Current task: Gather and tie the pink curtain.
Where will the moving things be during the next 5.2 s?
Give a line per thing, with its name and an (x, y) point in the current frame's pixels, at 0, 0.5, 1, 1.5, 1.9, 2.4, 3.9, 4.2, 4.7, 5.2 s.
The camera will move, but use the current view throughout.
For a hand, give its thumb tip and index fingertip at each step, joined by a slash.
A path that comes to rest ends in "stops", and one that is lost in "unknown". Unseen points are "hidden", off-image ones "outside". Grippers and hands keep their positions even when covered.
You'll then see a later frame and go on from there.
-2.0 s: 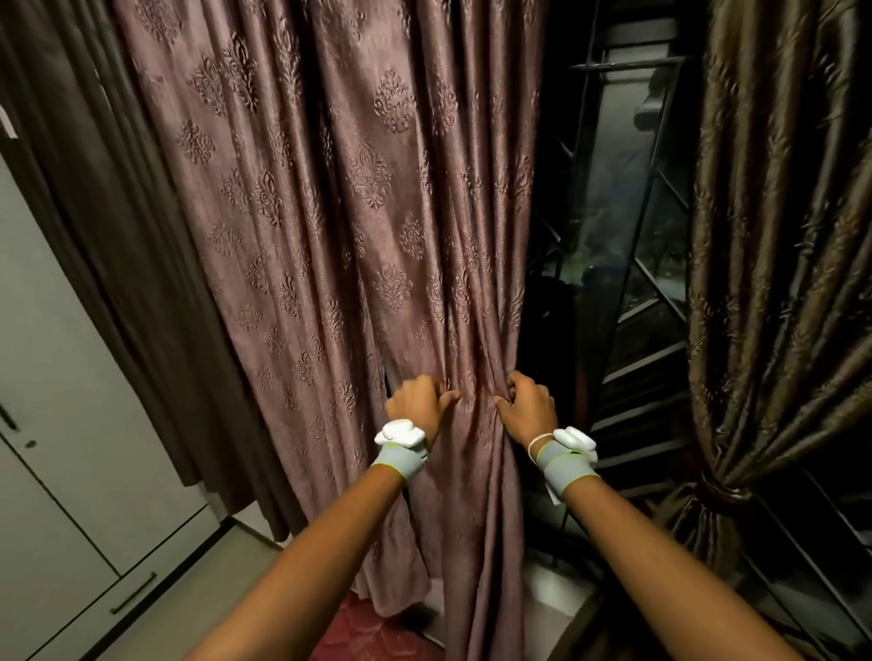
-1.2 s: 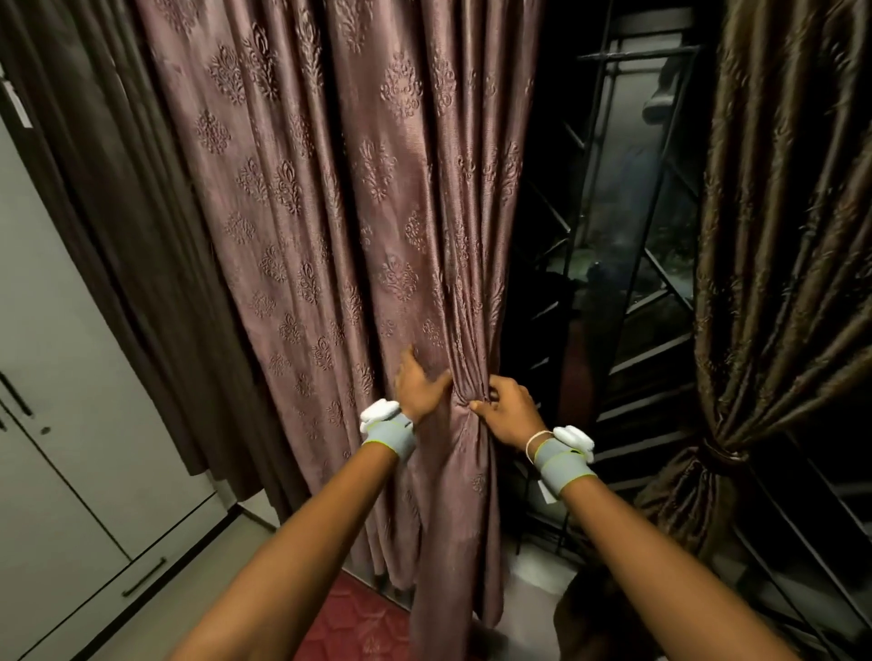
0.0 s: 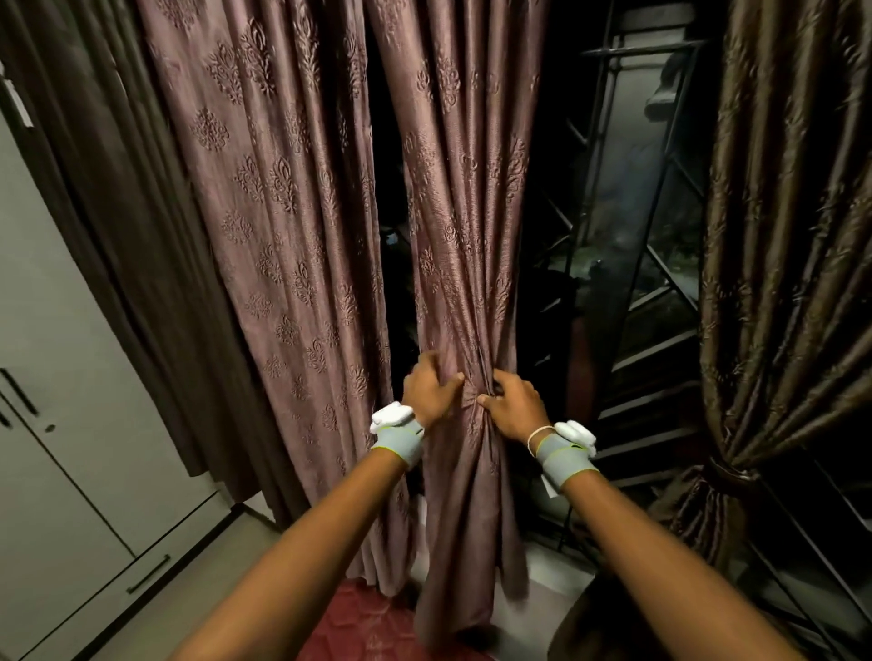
pink patterned curtain: (467, 273) (476, 275) (479, 282) stops
left hand: (468, 379)/(447, 366) (462, 379)/(440, 383) (465, 398)/(466, 404) (450, 381)/(443, 389) (471, 394)/(463, 394) (498, 367)/(460, 342) (497, 377)/(461, 371) (481, 422)/(457, 422) (469, 418)/(472, 412) (479, 420)/(484, 401)
right hand: (477, 401)/(483, 386) (492, 396)/(502, 374) (474, 403)/(490, 376) (478, 399)/(495, 382) (467, 407)/(476, 386) (476, 405)/(484, 384) (460, 386)/(464, 398) (462, 373)/(475, 393) (460, 380)/(470, 398) (448, 378)/(465, 390)

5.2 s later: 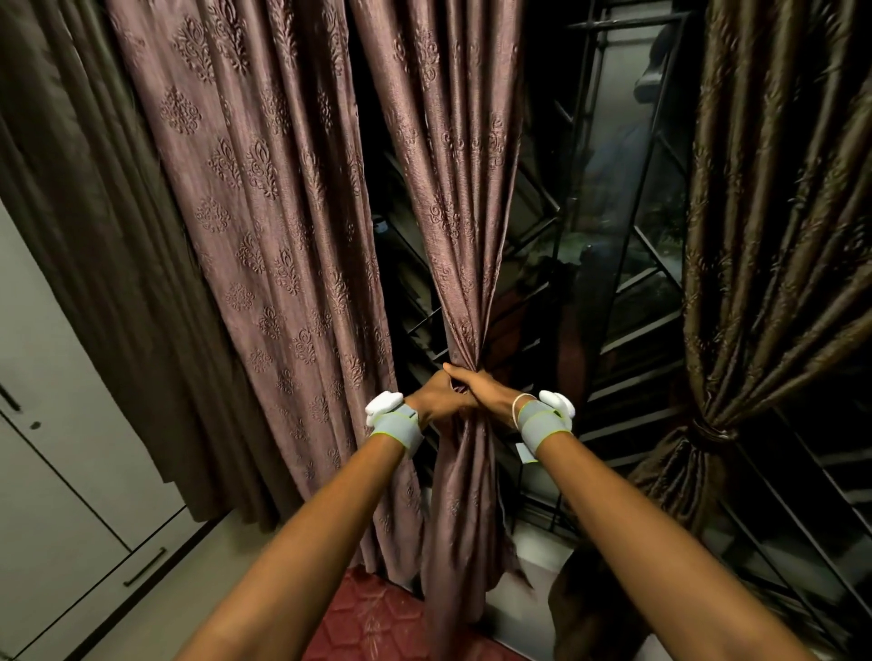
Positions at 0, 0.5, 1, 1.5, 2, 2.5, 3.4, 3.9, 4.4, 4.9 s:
pink patterned curtain: (465, 266) (461, 265) (468, 262) (471, 260) (466, 258) (463, 260) (455, 259) (459, 257) (453, 260) (444, 254)
left hand: (469, 403)/(474, 384) (465, 396)/(470, 384) (480, 383)/(467, 384) (484, 398)/(455, 387) (472, 383)/(452, 381) (474, 383)/(451, 389) (456, 397)/(441, 398) (443, 387)/(437, 389) (457, 379)/(440, 384) (463, 371)/(446, 370)
right hand: (437, 362)/(455, 375) (475, 374)/(486, 383) (466, 383)/(490, 376) (468, 367)/(499, 372) (475, 384)/(493, 381) (485, 389)/(491, 377) (440, 391)/(474, 379) (453, 380)/(486, 379) (461, 388)/(481, 379) (431, 405)/(450, 378)

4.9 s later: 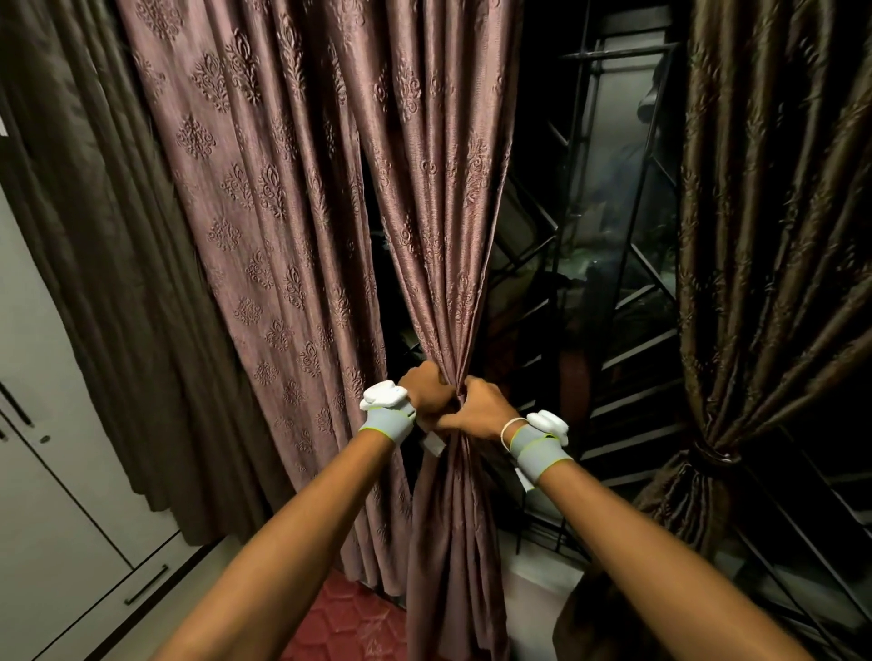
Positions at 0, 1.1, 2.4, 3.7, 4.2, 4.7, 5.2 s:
pink patterned curtain: (444, 273) (452, 276) (459, 274) (463, 253) stops
pink patterned curtain: (293, 279) (293, 279) (293, 279) (291, 276) (297, 258) (315, 261) (315, 261)
left hand: (463, 388)/(446, 386) (479, 397)/(453, 380) (478, 401)/(448, 383) (353, 392)/(345, 399) (334, 363)/(322, 364) (331, 334)/(320, 338) (366, 333)/(350, 333)
right hand: (431, 421)/(450, 394) (502, 404)/(502, 397) (454, 418)/(474, 402) (371, 385)/(388, 379) (351, 350)/(361, 343) (409, 334)/(408, 332) (372, 340)/(374, 341)

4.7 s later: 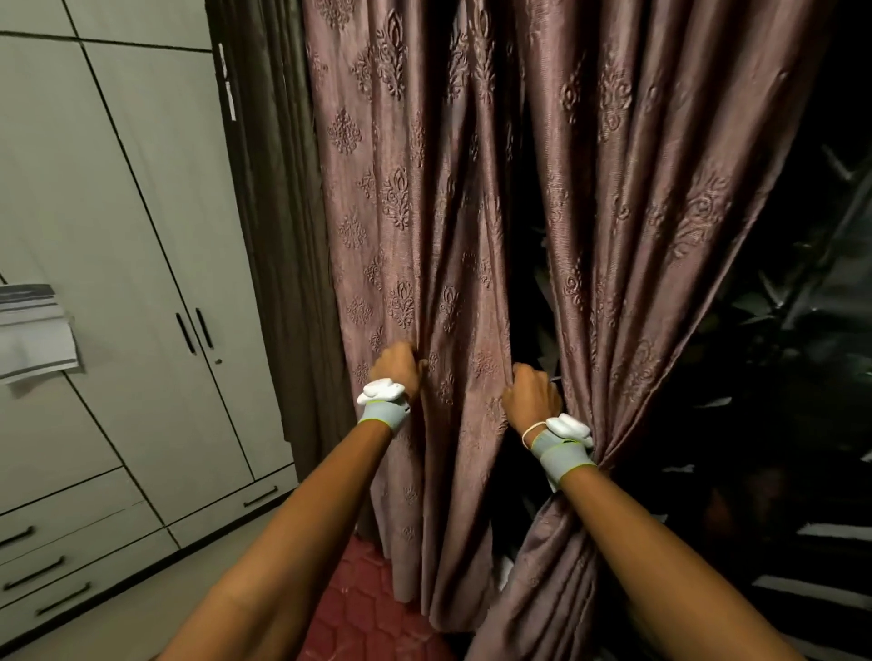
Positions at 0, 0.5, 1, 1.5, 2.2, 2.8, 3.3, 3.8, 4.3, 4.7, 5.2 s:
pink patterned curtain: (425, 279) (425, 279) (416, 264) (411, 263) (409, 263) (402, 260) (395, 260) (396, 262) (391, 263) (409, 259) (416, 257)
left hand: (425, 362)/(414, 362) (463, 371)/(447, 365) (459, 339)/(447, 348) (444, 358)/(434, 352) (434, 360)/(423, 343) (435, 377)/(429, 379) (411, 363)/(406, 353) (412, 369)/(391, 374) (409, 379)/(408, 381) (419, 365)/(408, 345) (414, 364)/(403, 358)
right hand: (513, 387)/(513, 383) (468, 382)/(470, 383) (461, 385)/(467, 393) (470, 379)/(484, 366) (444, 381)/(453, 381) (446, 391)/(458, 380) (433, 392)/(445, 385) (444, 396)/(453, 390) (417, 390)/(436, 381) (430, 391)/(446, 388) (446, 387)/(459, 387)

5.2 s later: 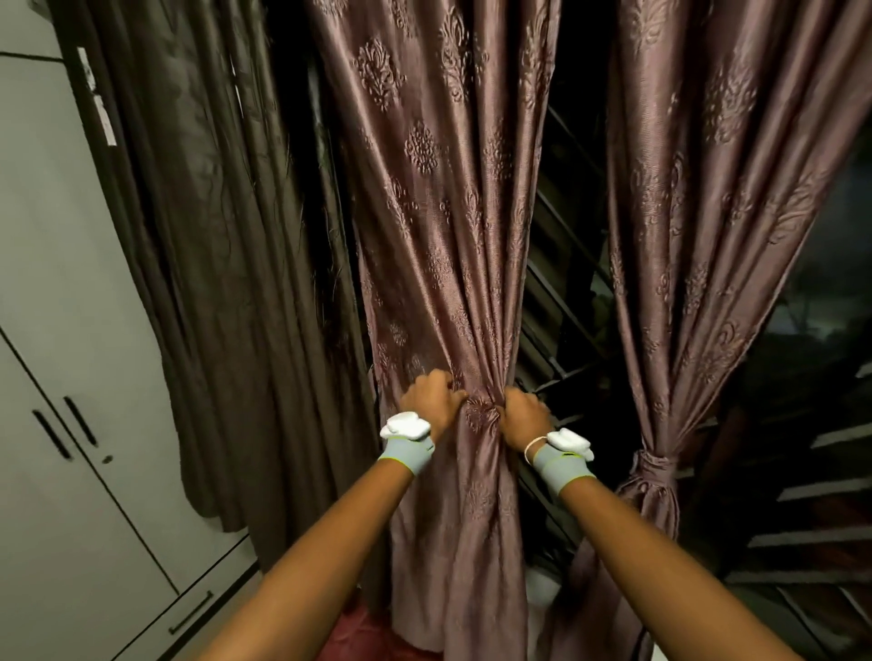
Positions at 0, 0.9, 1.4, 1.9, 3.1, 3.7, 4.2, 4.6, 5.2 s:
left hand: (465, 393)/(446, 389) (464, 389)/(431, 367) (463, 389)/(444, 390) (472, 402)/(469, 403) (454, 409)/(444, 402) (450, 389)/(437, 391) (455, 396)/(445, 397) (488, 382)/(479, 372) (468, 369)/(462, 370)
right hand: (498, 408)/(506, 404) (477, 412)/(491, 407) (488, 404)/(502, 399) (484, 409)/(494, 401) (455, 417)/(465, 409) (472, 414)/(488, 409) (455, 413)/(475, 405) (455, 413)/(468, 405) (446, 414)/(449, 398)

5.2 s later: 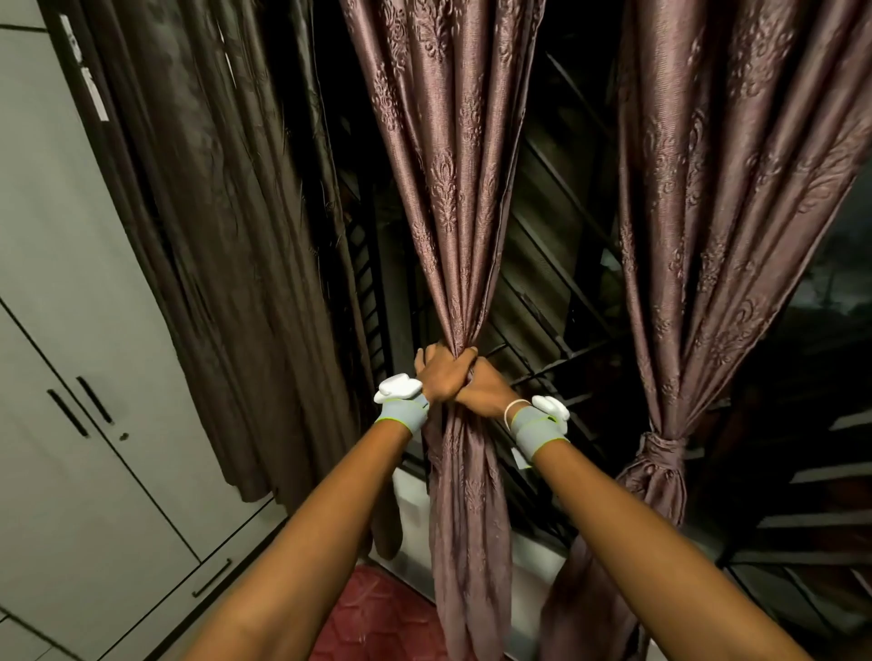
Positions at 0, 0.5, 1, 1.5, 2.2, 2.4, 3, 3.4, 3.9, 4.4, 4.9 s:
left hand: (471, 349)/(466, 350) (484, 387)/(454, 380) (467, 418)/(453, 413) (466, 397)/(457, 410) (495, 415)/(478, 403) (490, 407)/(480, 395) (477, 417)/(480, 396) (478, 415)/(473, 396) (467, 421)/(473, 419) (473, 407)/(456, 407) (469, 403)/(452, 406)
right hand: (448, 395)/(452, 378) (456, 378)/(463, 394) (456, 380)/(462, 394) (465, 381)/(473, 390) (456, 378)/(455, 396) (452, 387)/(452, 396) (490, 417)/(493, 404) (506, 417)/(512, 408) (447, 399)/(488, 411) (465, 398)/(483, 398) (466, 408)/(461, 388)

